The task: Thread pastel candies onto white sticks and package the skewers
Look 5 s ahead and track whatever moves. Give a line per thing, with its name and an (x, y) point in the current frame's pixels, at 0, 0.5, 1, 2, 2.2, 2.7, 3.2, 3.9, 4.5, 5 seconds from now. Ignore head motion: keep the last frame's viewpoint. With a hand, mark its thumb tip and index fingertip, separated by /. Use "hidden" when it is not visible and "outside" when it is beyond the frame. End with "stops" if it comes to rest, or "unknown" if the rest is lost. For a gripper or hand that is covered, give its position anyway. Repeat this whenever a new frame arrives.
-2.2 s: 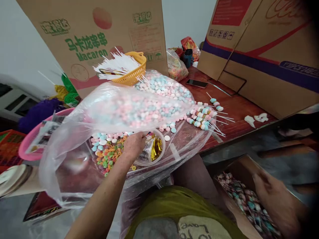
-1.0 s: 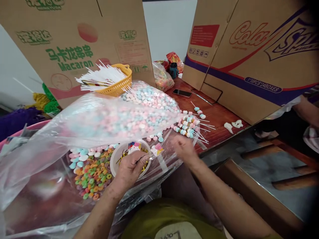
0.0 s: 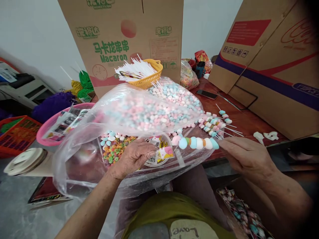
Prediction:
pastel candy skewer: (199, 143) (194, 152) (197, 151) (200, 153) (200, 156) (198, 156) (182, 161) (176, 165) (175, 164) (180, 171)
clear printed candy wrapper: (162, 154) (162, 153) (164, 151) (170, 152) (171, 152) (173, 154) (170, 160) (165, 167) (169, 164) (170, 175)
left hand: (153, 154)/(159, 153) (154, 154)/(159, 155) (155, 152)/(161, 151) (161, 158)/(168, 158) (161, 154)/(167, 153) (164, 157)/(170, 157) (177, 171)/(168, 161) (162, 185)/(161, 177) (168, 164)/(163, 157) (174, 192)/(170, 181)
right hand: (224, 149)/(213, 145) (222, 154)/(209, 152) (227, 157)/(214, 154) (230, 159)/(217, 155) (227, 160)/(215, 156) (223, 161)/(212, 157) unknown

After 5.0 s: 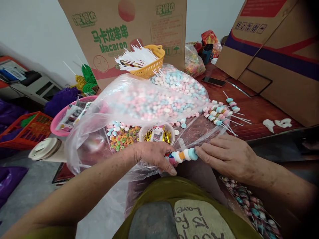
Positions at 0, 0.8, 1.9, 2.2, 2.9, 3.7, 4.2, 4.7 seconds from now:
pastel candy skewer: (181, 156) (182, 152) (185, 153) (182, 153) (172, 137) (162, 145) (160, 140) (158, 146)
clear printed candy wrapper: (172, 159) (173, 157) (169, 159) (166, 152) (150, 112) (153, 140) (145, 129) (146, 132)
left hand: (176, 174)/(172, 165) (184, 181)/(174, 164) (171, 178)/(167, 167) (172, 167)/(167, 158) (143, 121)/(142, 113) (131, 120)/(151, 125) (140, 118)/(142, 123) (136, 122)/(152, 121)
right hand: (206, 155)/(197, 154) (206, 152)/(197, 149) (211, 155)/(200, 153) (204, 155)/(196, 155) (181, 150)/(185, 159) (172, 155)/(172, 162) (174, 152)/(170, 154) (169, 157)/(169, 165)

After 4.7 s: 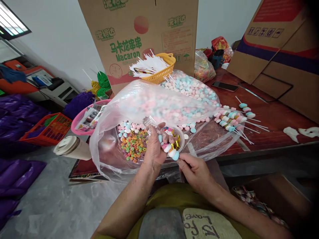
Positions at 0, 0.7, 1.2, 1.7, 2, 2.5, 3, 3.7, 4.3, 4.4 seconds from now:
pastel candy skewer: (169, 149) (166, 145) (167, 147) (174, 151) (176, 154) (173, 152) (173, 156) (178, 157) (178, 152) (178, 152)
clear printed candy wrapper: (158, 134) (157, 141) (160, 142) (164, 150) (171, 155) (171, 153) (170, 156) (176, 157) (176, 152) (176, 152)
left hand: (149, 124)/(163, 124) (141, 130)/(154, 127) (153, 128)/(161, 131) (164, 161)/(164, 146) (176, 163)/(173, 159) (175, 157)/(172, 155) (168, 167)/(170, 163) (183, 169)/(179, 162) (173, 151)/(174, 149) (178, 157)/(177, 151)
right hand: (179, 160)/(179, 168) (183, 158)/(178, 159) (182, 156)/(178, 153) (195, 156)/(189, 153) (196, 158)/(189, 156) (195, 152)/(196, 157) (204, 153)/(201, 158) (199, 155)/(201, 161) (197, 155)/(197, 160) (195, 154)/(194, 158)

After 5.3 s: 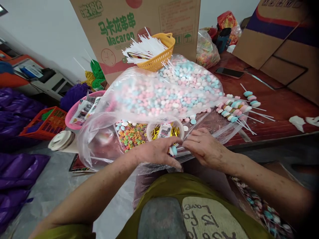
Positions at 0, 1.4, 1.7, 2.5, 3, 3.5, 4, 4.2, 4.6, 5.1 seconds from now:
pastel candy skewer: (172, 151) (174, 141) (174, 141) (172, 138) (167, 139) (169, 141) (172, 146) (173, 149) (174, 151) (174, 146)
clear printed candy wrapper: (171, 151) (172, 143) (173, 144) (171, 139) (166, 141) (168, 142) (172, 147) (175, 149) (174, 151) (174, 146)
left hand: (177, 166)/(180, 148) (178, 151)/(178, 146) (177, 152)/(177, 145) (164, 146)/(167, 136) (170, 149)/(172, 143) (175, 152)/(174, 149) (177, 155)/(178, 152) (176, 161)/(177, 156) (176, 157)/(173, 154) (173, 154)/(173, 154)
right hand: (190, 147)/(187, 150) (184, 144)/(181, 147) (190, 139)/(186, 139) (172, 139)/(177, 143) (187, 134)/(186, 135) (177, 142)/(175, 143) (187, 141)/(185, 144) (196, 131)/(189, 127) (181, 152)/(180, 157) (185, 144)/(181, 142)

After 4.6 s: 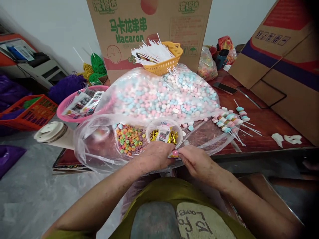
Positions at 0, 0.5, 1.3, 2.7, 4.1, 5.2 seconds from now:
pastel candy skewer: (174, 154) (175, 149) (169, 178) (140, 171) (156, 166) (158, 163)
clear printed candy wrapper: (174, 154) (176, 149) (168, 179) (139, 173) (155, 168) (158, 167)
gold twist tie: hidden hidden hidden hidden (159, 147) (163, 142)
left hand: (175, 160)/(172, 157) (174, 157)/(173, 157) (180, 159)/(178, 170) (147, 153)/(148, 155) (162, 147)/(162, 151) (161, 142)/(157, 140)
right hand: (182, 156)/(180, 161) (187, 148)/(183, 146) (178, 155)/(179, 163) (166, 139)/(168, 143) (163, 149)/(153, 140) (165, 147)/(169, 155)

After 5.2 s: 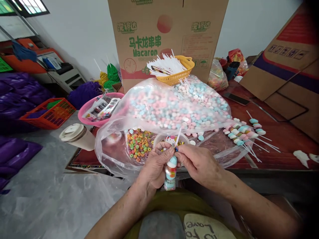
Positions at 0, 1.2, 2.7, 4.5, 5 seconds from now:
pastel candy skewer: (171, 171) (164, 149) hidden hidden hidden
clear printed candy wrapper: (171, 175) (164, 147) hidden hidden hidden
pastel candy skewer: (257, 126) (257, 126) (257, 126) (258, 117) (242, 118)
clear printed candy wrapper: (170, 141) (170, 141) (175, 148) (194, 129) (195, 134)
gold twist tie: (176, 150) (166, 170) hidden hidden hidden
left hand: (175, 150)/(170, 148) (128, 134)/(173, 147) (180, 137)/(178, 137) (182, 139)/(185, 138) (181, 145)/(186, 142)
right hand: (178, 155)/(181, 164) (177, 166)/(176, 174) (279, 190)/(273, 189) (252, 106)/(253, 105) (294, 101)/(295, 96)

